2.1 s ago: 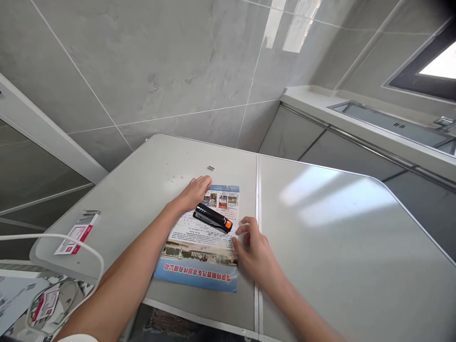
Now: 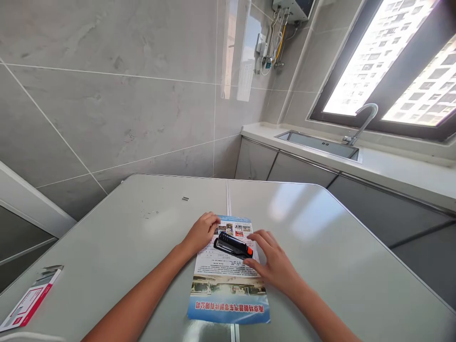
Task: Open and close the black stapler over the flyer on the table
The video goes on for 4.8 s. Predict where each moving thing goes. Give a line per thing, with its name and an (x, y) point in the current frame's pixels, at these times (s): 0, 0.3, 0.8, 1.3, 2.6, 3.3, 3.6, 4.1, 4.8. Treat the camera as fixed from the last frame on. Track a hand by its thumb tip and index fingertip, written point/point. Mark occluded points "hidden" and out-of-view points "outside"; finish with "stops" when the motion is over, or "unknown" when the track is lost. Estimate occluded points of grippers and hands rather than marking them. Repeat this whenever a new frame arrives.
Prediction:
left hand: (215, 224)/(220, 227) (209, 231)/(214, 232) (212, 232)/(209, 235) (215, 256)/(216, 242) (213, 256)/(211, 248) (211, 257)/(211, 247) (217, 249)/(217, 220) (215, 238)/(222, 234) (203, 218)/(211, 212)
right hand: (245, 258)/(246, 244) (232, 255)/(225, 238) (233, 254)/(229, 239) (235, 254)/(235, 245) (247, 241)/(257, 248) (232, 255)/(231, 239) (242, 246)/(236, 234) (243, 261)/(229, 255) (238, 248)/(231, 242)

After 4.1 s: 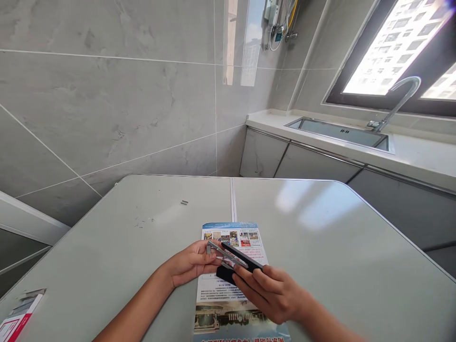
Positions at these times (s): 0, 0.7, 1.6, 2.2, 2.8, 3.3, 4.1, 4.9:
black stapler with orange button: (239, 263) (237, 263) (240, 261) (240, 261) (240, 261) (240, 261) (240, 261) (245, 251)
small strip of staples: hidden (200, 236) (231, 288) (281, 216) (282, 210) stops
left hand: (217, 256)/(225, 248) (202, 230)/(212, 221) (235, 299)/(236, 287) (196, 224)/(198, 213) (197, 227)/(198, 216) (190, 206)/(192, 198) (205, 225)/(206, 234) (221, 246)/(225, 247)
right hand: (252, 291)/(234, 282) (245, 265)/(237, 258) (246, 293)/(237, 291) (287, 221)/(282, 221) (286, 220)/(283, 213) (277, 224)/(274, 226) (258, 246)/(254, 240) (248, 259)/(245, 247)

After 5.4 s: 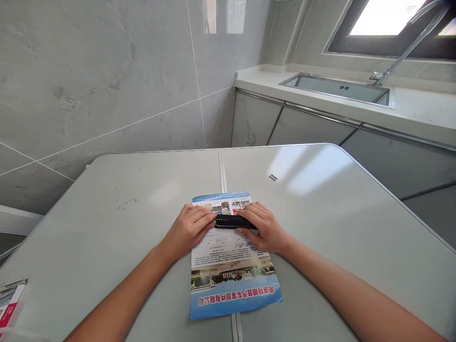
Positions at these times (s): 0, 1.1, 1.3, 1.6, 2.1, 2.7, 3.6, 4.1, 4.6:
black stapler with orange button: (236, 222) (246, 217) (241, 232) (236, 243) (267, 185) (264, 196) (253, 202) (252, 202) (255, 199)
left hand: (212, 222)/(218, 218) (204, 225)/(211, 225) (216, 241)/(212, 230) (216, 242)/(214, 243) (221, 239)/(226, 213) (215, 231)/(217, 208) (217, 235)/(219, 211) stops
right hand: (238, 229)/(235, 218) (249, 223)/(244, 212) (245, 240)/(240, 228) (239, 252)/(234, 241) (267, 188)/(270, 182) (260, 201)/(258, 194) (255, 206)/(241, 199) (255, 206)/(239, 200) (255, 207)/(242, 190)

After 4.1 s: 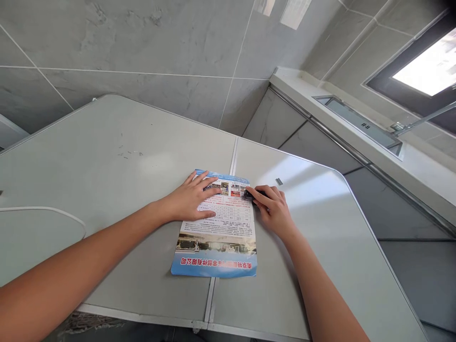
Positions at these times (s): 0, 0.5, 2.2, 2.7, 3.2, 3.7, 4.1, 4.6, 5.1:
black stapler with orange button: (253, 196) (256, 194) (263, 244) stops
blue and white printed flyer: (217, 222) (217, 222) (260, 244) stops
left hand: (214, 214)/(222, 192) (213, 214)/(221, 192) (204, 176)/(206, 177) stops
right hand: (259, 199)/(246, 189) (258, 200)/(253, 181) (278, 271)/(280, 244) (301, 189)/(305, 202) (286, 190)/(288, 200) stops

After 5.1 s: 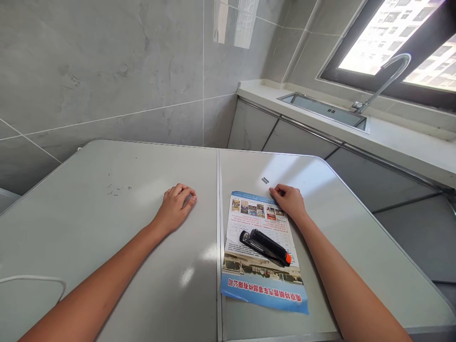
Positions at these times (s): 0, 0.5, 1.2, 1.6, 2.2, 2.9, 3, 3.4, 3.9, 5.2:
black stapler with orange button: (266, 248) (266, 248) (266, 248) (266, 248) (266, 248) (264, 246) (265, 245) (264, 249) (262, 253) (232, 266)
blue and white printed flyer: (261, 247) (261, 247) (261, 247) (261, 247) (261, 247) (261, 248) (262, 248) (263, 253) (262, 257) (249, 252)
left hand: (194, 197)/(195, 199) (194, 197)/(195, 199) (194, 197)/(195, 200) (194, 197)/(195, 199) (195, 197)/(195, 199) (195, 199)/(196, 200) (196, 199)/(197, 200) (225, 223)/(231, 211) (223, 219)/(231, 207) (216, 210)/(217, 210)
right hand: (271, 189)/(276, 197) (271, 189)/(276, 198) (271, 190)/(276, 198) (270, 190)/(275, 198) (271, 190)/(277, 198) (287, 267)/(272, 240) (287, 268)/(272, 244) (292, 271)/(272, 250) (290, 279)/(267, 256) (247, 295)/(232, 273)

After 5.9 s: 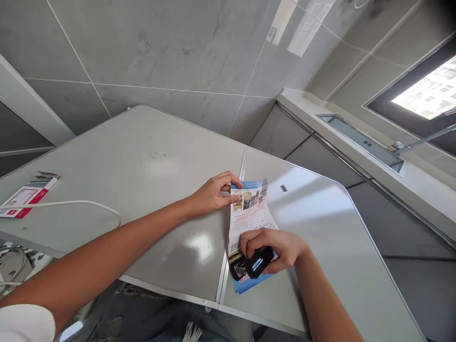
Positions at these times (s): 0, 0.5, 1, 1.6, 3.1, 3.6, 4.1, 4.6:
black stapler with orange button: (254, 263) (237, 235) (186, 219) (182, 219) stops
blue and white printed flyer: (252, 232) (213, 234) (179, 229) stops
small strip of staples: (284, 188) (284, 188) (284, 188) (268, 184) (202, 158) stops
left hand: (241, 199)/(242, 191) (205, 186)/(218, 177) (193, 175)/(189, 176) (194, 174)/(192, 175) (190, 162)/(174, 165) (191, 163)/(176, 167) (194, 166)/(178, 169) (196, 167)/(180, 171)
right hand: (270, 285)/(254, 265) (240, 253)/(236, 238) (182, 231)/(186, 222) (261, 184)/(261, 183) (231, 171)/(226, 171) (300, 209)/(297, 209) stops

